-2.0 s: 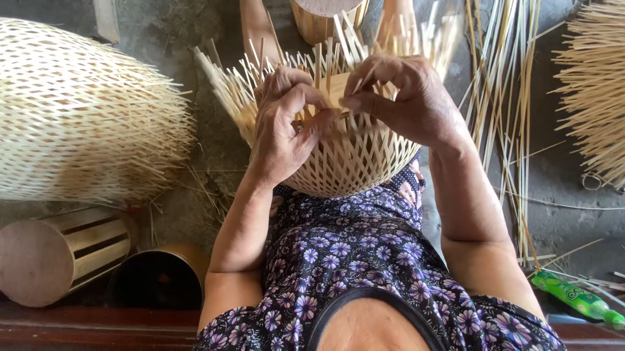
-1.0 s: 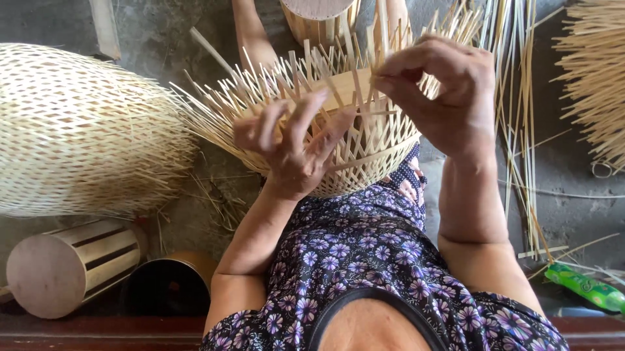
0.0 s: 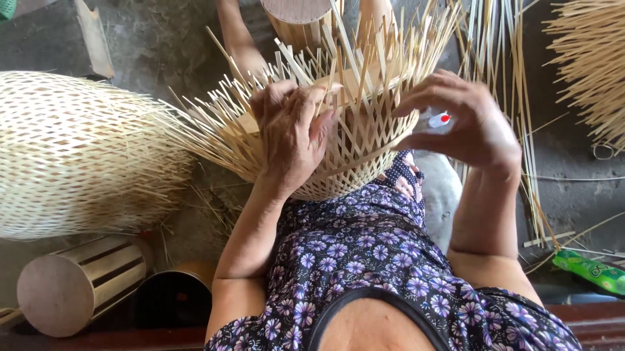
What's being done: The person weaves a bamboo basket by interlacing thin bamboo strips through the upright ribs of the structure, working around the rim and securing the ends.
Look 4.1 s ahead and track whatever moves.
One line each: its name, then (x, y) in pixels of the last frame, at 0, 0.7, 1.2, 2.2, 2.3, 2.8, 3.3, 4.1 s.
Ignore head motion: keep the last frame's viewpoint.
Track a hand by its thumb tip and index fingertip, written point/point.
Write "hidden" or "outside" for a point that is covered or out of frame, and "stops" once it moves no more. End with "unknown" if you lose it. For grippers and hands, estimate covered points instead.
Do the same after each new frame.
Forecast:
partly woven bamboo basket: (330, 127) (317, 128) (317, 125) (302, 130) (301, 132) (294, 136) (295, 133) (308, 131)
left hand: (335, 107)/(327, 89) (265, 168)/(222, 138) (283, 160)/(234, 117) (294, 152)/(270, 139) (293, 156)/(277, 149) (293, 138)/(283, 129) (282, 134)/(286, 141) (317, 137)/(309, 131)
right hand: (400, 148)/(400, 111) (401, 121)/(424, 44) (410, 100)/(428, 34) (365, 116)/(365, 100) (312, 139)/(304, 103) (295, 136)/(306, 127) (295, 129)/(303, 117) (309, 118)/(305, 100)

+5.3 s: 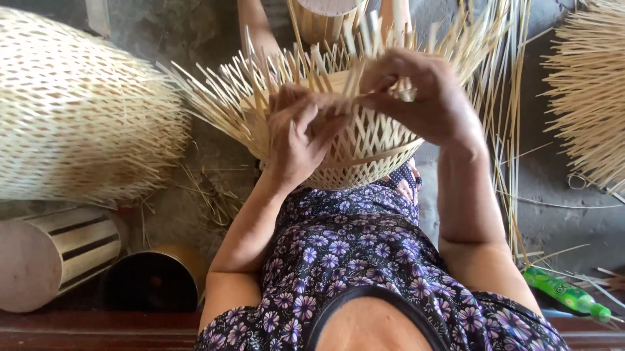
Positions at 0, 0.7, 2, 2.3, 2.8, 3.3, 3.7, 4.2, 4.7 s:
partly woven bamboo basket: (342, 121) (337, 121) (322, 113) (327, 118) (324, 119) (327, 120) (322, 121) (321, 122) (326, 116)
left hand: (349, 119)/(338, 108) (342, 125)/(338, 116) (290, 114)/(274, 107) (311, 129)/(298, 118) (314, 126)/(300, 122) (313, 128)/(304, 121) (315, 125)/(299, 124) (303, 122)/(298, 123) (319, 165)/(286, 139)
right hand: (358, 93)/(367, 93) (347, 100)/(358, 96) (324, 87)/(331, 79) (322, 113)/(326, 88) (315, 109)/(331, 92) (310, 95)/(311, 79) (299, 98)/(304, 100) (295, 133)/(298, 98) (306, 84)/(326, 78)

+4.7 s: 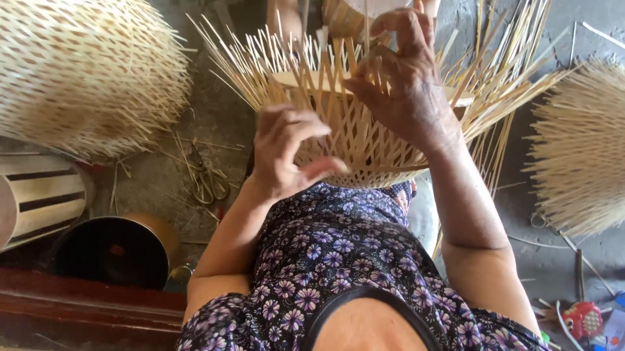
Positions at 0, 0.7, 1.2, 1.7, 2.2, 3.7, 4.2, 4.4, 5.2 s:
partly woven bamboo basket: (363, 117) (381, 121) (373, 125) (374, 125) (362, 121) (363, 118) (357, 123) (360, 121) (369, 127)
left hand: (345, 164)/(323, 132) (342, 136)/(322, 86) (325, 151)/(298, 95) (319, 127)/(291, 86) (251, 94)/(270, 85) (281, 98)/(255, 58) (283, 118)/(243, 64) (278, 130)/(232, 79) (351, 136)/(350, 118)
right hand: (349, 81)/(370, 80) (500, 147)/(556, 89) (448, 141)/(481, 82) (456, 110)/(480, 72) (493, 119)/(488, 77) (445, 95)/(431, 86) (477, 104)/(472, 99) (527, 99)/(522, 100) (365, 146)/(380, 140)

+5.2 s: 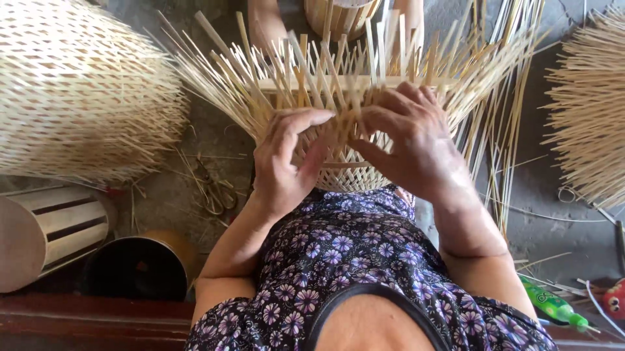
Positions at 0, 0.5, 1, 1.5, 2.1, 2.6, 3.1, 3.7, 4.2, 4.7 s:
partly woven bamboo basket: (350, 122) (355, 119) (352, 123) (358, 124) (365, 122) (371, 121) (365, 121) (365, 123) (365, 121) (370, 122)
left hand: (332, 134)/(325, 116) (355, 135)/(342, 82) (342, 139)/(335, 141) (349, 119)/(342, 111) (361, 122)/(369, 128) (357, 121)/(369, 116) (373, 120)/(371, 125) (380, 127)/(379, 107) (384, 124)/(382, 114) (376, 119)/(379, 93)
right hand: (349, 141)/(364, 134) (361, 147)/(374, 139) (353, 130)/(369, 130) (370, 124)/(377, 125) (383, 104)/(386, 94) (415, 102)/(418, 90) (388, 113)/(391, 115) (401, 121)/(403, 117) (399, 95)/(396, 83) (415, 104)/(421, 99)

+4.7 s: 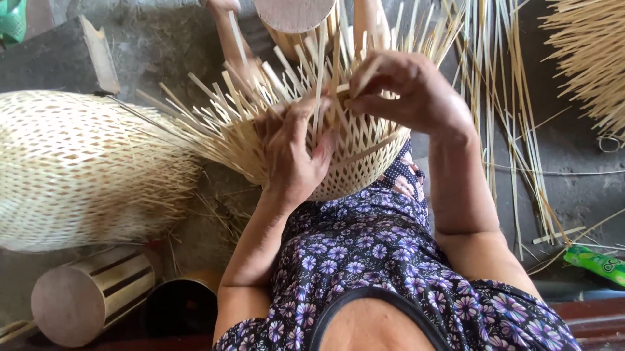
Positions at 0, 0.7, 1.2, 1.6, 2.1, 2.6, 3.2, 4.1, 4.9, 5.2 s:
partly woven bamboo basket: (322, 132) (320, 132) (318, 133) (312, 133) (317, 131) (315, 135) (315, 134) (314, 132) (298, 135) (299, 137)
left hand: (335, 126)/(322, 104) (338, 134)/(314, 114) (331, 125)/(321, 118) (327, 114)/(312, 101) (318, 119)/(326, 123) (319, 130)/(308, 123) (316, 121)/(300, 110) (304, 122)/(305, 135) (255, 129)/(242, 124) (277, 132)/(255, 115)
right hand: (353, 104)/(355, 98) (345, 102)/(348, 99) (339, 105)/(341, 103) (331, 107)/(342, 99) (322, 93)/(328, 84) (320, 105)/(327, 101) (319, 109)/(320, 78) (302, 111)/(297, 83) (303, 103)/(311, 93) (296, 110)/(302, 93)

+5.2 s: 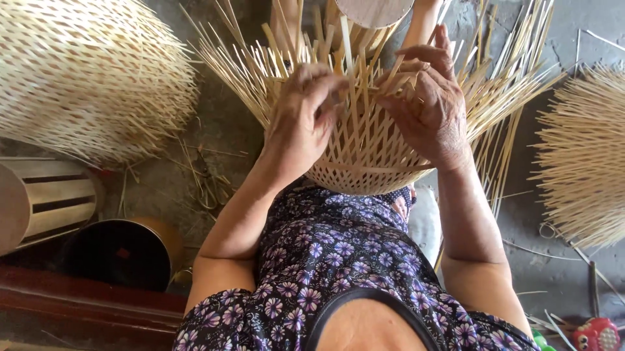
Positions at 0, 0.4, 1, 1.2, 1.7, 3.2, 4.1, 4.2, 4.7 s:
partly woven bamboo basket: (363, 122) (363, 119) (362, 119) (363, 119) (365, 119) (376, 123) (368, 122) stops
left hand: (339, 108)/(342, 79) (327, 111)/(319, 64) (326, 103)/(318, 93) (331, 114)/(329, 109) (326, 113)/(328, 92) (351, 128)/(349, 126) (351, 110)/(346, 113) (357, 114)/(352, 117) (355, 112)/(354, 111)
right hand: (372, 95)/(389, 82) (376, 92)/(393, 79) (377, 89)/(389, 70) (373, 90)/(391, 72) (375, 91)/(395, 70) (368, 114)/(377, 87) (365, 89)/(367, 82) (358, 102)/(364, 78) (362, 103)/(370, 96)

